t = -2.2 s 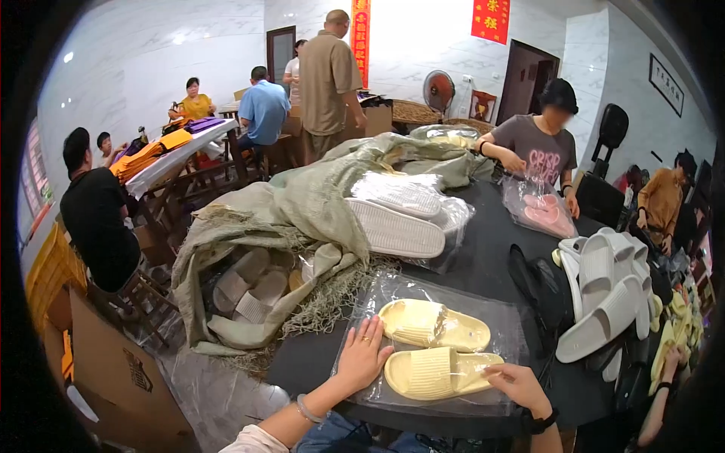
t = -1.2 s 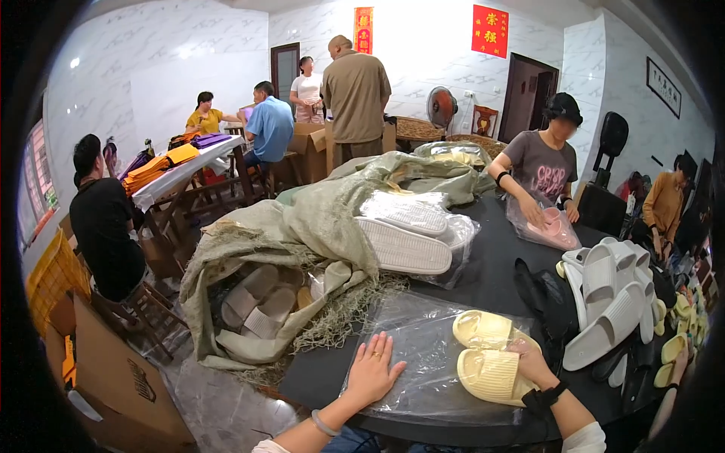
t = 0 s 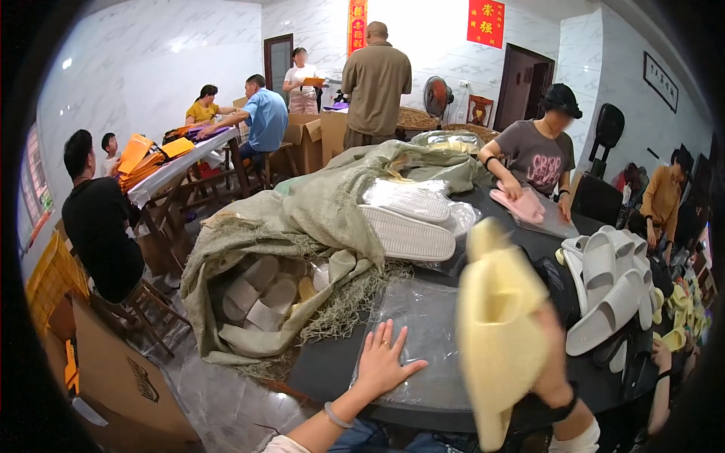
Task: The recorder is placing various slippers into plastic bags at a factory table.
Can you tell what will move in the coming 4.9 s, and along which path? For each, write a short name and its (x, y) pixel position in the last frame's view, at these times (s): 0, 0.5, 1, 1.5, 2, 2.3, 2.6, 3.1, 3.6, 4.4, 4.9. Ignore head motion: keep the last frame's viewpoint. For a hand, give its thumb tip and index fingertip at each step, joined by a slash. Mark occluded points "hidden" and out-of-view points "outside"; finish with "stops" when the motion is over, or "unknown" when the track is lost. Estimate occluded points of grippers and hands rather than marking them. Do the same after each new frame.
pair of yellow slippers: (501, 328) (483, 354) (488, 354) (487, 356) (487, 356) (487, 357) (487, 357) (487, 357) (488, 356) (508, 347) (431, 355)
right hand: (511, 332)/(518, 305) (485, 349)/(493, 339) (486, 354)/(501, 338) (488, 355)/(502, 337) (489, 356)/(502, 339) (490, 356)/(502, 338) (490, 357)/(502, 339) (490, 357)/(502, 340) (491, 356)/(503, 338) (514, 336)/(521, 333) (440, 353)/(441, 343)

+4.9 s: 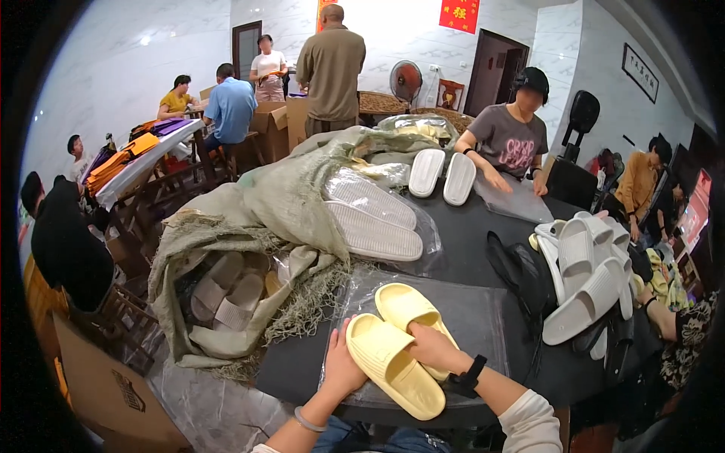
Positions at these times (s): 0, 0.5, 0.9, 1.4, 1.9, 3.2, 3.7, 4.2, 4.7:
pair of yellow slippers: (401, 347) (468, 307) (479, 289) (483, 291) (488, 281) stops
bagged pair of white slippers: (374, 217) (374, 217) (374, 217) (374, 217) (374, 217) (383, 209) (443, 171) (569, 255) (607, 340)
left hand: (377, 353)/(368, 325) (377, 347)/(366, 322) (370, 349)/(362, 323) (368, 347)/(358, 323) (373, 346)/(361, 321) (361, 223)/(367, 211) (392, 115)/(385, 119) (516, 125)/(501, 129) (637, 262)/(620, 260)
right hand: (409, 344)/(410, 334) (470, 297)/(478, 295) (480, 275)/(486, 274) (489, 285)/(493, 275) (420, 360)/(412, 350) (382, 347)/(376, 332) (377, 346)/(374, 330) (386, 340)/(379, 324) (418, 313)/(409, 307)

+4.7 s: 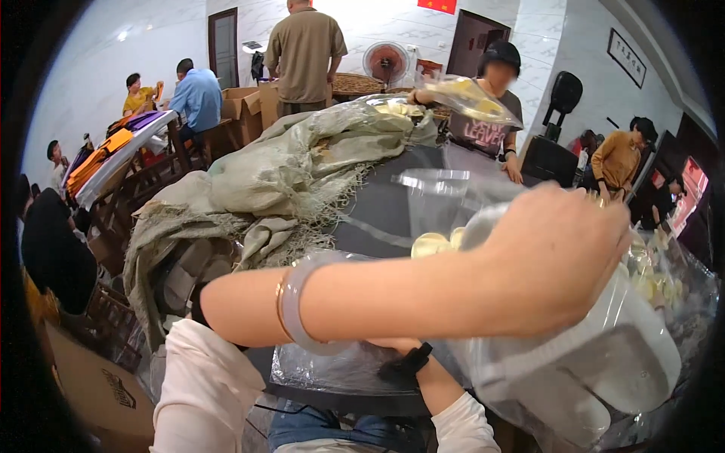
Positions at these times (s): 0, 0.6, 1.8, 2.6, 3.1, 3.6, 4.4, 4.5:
bagged pair of white slippers: (572, 340) (367, 328) (373, 339) (359, 339) (371, 344) stops
green woven sack: (204, 243) (204, 243) (204, 243) (204, 243) (204, 243) (212, 283) (178, 168) (184, 158)
left hand: (611, 244)/(587, 240) (371, 256)/(363, 262) (318, 344)/(319, 319) (322, 341)/(323, 317) (202, 249)/(191, 213) (163, 232)/(167, 223) (155, 61)/(165, 66) (167, 52)/(178, 59)
right hand: (378, 295)/(367, 289) (478, 271)/(470, 264) (404, 377)/(410, 342) (361, 355)/(380, 308) (375, 354)/(388, 309) (562, 215)/(562, 212) (337, 225)/(334, 201) (310, 223)/(308, 192)

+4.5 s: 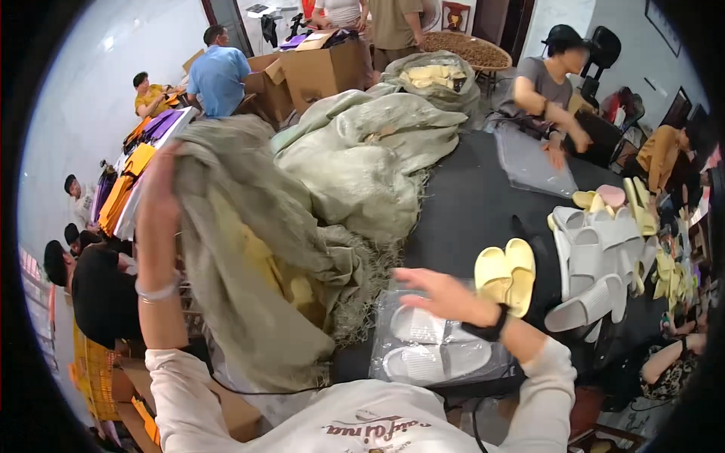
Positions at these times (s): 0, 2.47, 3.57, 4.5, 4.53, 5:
green woven sack: (261, 255) (448, 212) (418, 236) (402, 236) (410, 232) (401, 236)
left hand: (175, 140)/(195, 142) (392, 94)/(408, 94) (416, 292)/(417, 252) (309, 319)/(308, 322) (309, 332)/(311, 318) (229, 227)/(239, 221)
right hand: (406, 302)/(396, 269) (553, 154)/(552, 155) (453, 171)/(451, 168) (442, 137)/(450, 138) (445, 138)/(451, 139) (477, 23)/(475, 22)

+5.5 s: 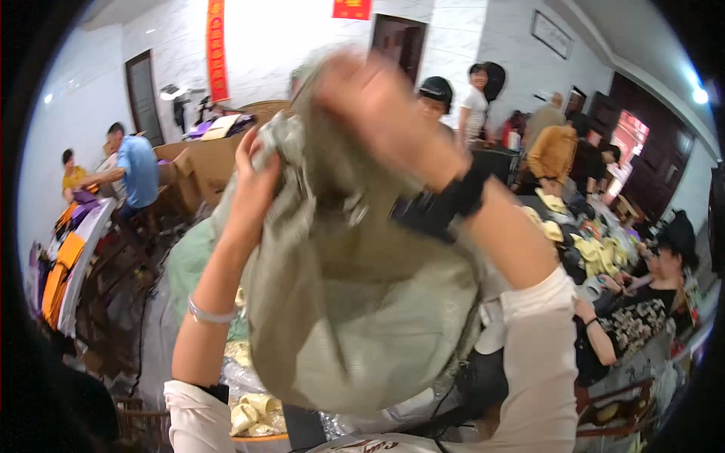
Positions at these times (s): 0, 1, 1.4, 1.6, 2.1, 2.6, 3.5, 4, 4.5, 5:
green woven sack: (357, 272) (342, 269) (354, 236) (375, 245) (348, 268) (329, 268) (245, 269) (284, 301) (195, 318) (247, 343)
left hand: (273, 152)/(255, 132) (343, 373)/(283, 294) (366, 298)/(325, 242) (374, 252)/(332, 192) (294, 287)/(277, 255) (191, 214)/(184, 202) (117, 275)/(127, 268) (232, 305)/(228, 309) (127, 317)/(129, 306) (304, 398)/(286, 378)
right hand: (323, 104)/(310, 95) (342, 106)/(348, 98) outside outside (295, 329)/(262, 299) (378, 311)/(385, 274) (356, 373)/(353, 310) (376, 366)/(397, 308) (379, 364)/(400, 308) (403, 369)/(413, 342)

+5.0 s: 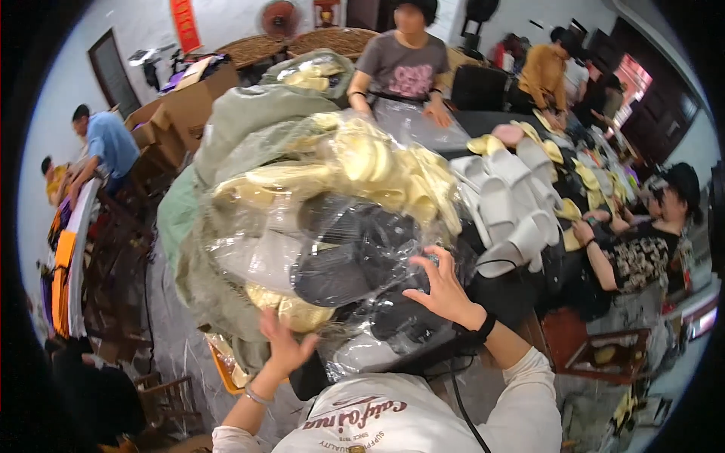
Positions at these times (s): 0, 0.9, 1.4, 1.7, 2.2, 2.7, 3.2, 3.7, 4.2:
bagged pair of white slippers: (368, 353) (368, 353) (368, 353) (368, 353) (377, 321) (380, 319) (383, 323) (381, 317) (371, 313)
bagged pair of black slippers: (410, 311) (391, 209) (383, 213) (379, 235) (390, 232) stops
bagged pair of yellow slippers: (289, 306) (285, 220) (267, 234) (273, 239) stops
left hand: (307, 332)/(286, 312) (298, 252)/(306, 226) (295, 293)/(301, 269) (328, 313)/(313, 292) (364, 348)/(347, 329) (355, 353)/(342, 337) (348, 345)/(337, 328) (343, 336)/(336, 322) (359, 387)/(363, 384)
right hand: (409, 294)/(418, 262) (395, 242)/(390, 254) (394, 246)/(421, 239) (400, 267)/(427, 249) (415, 333)/(414, 307) (417, 325)/(415, 306) (428, 325)/(426, 301) (447, 329)/(456, 308) (449, 330)/(454, 311)

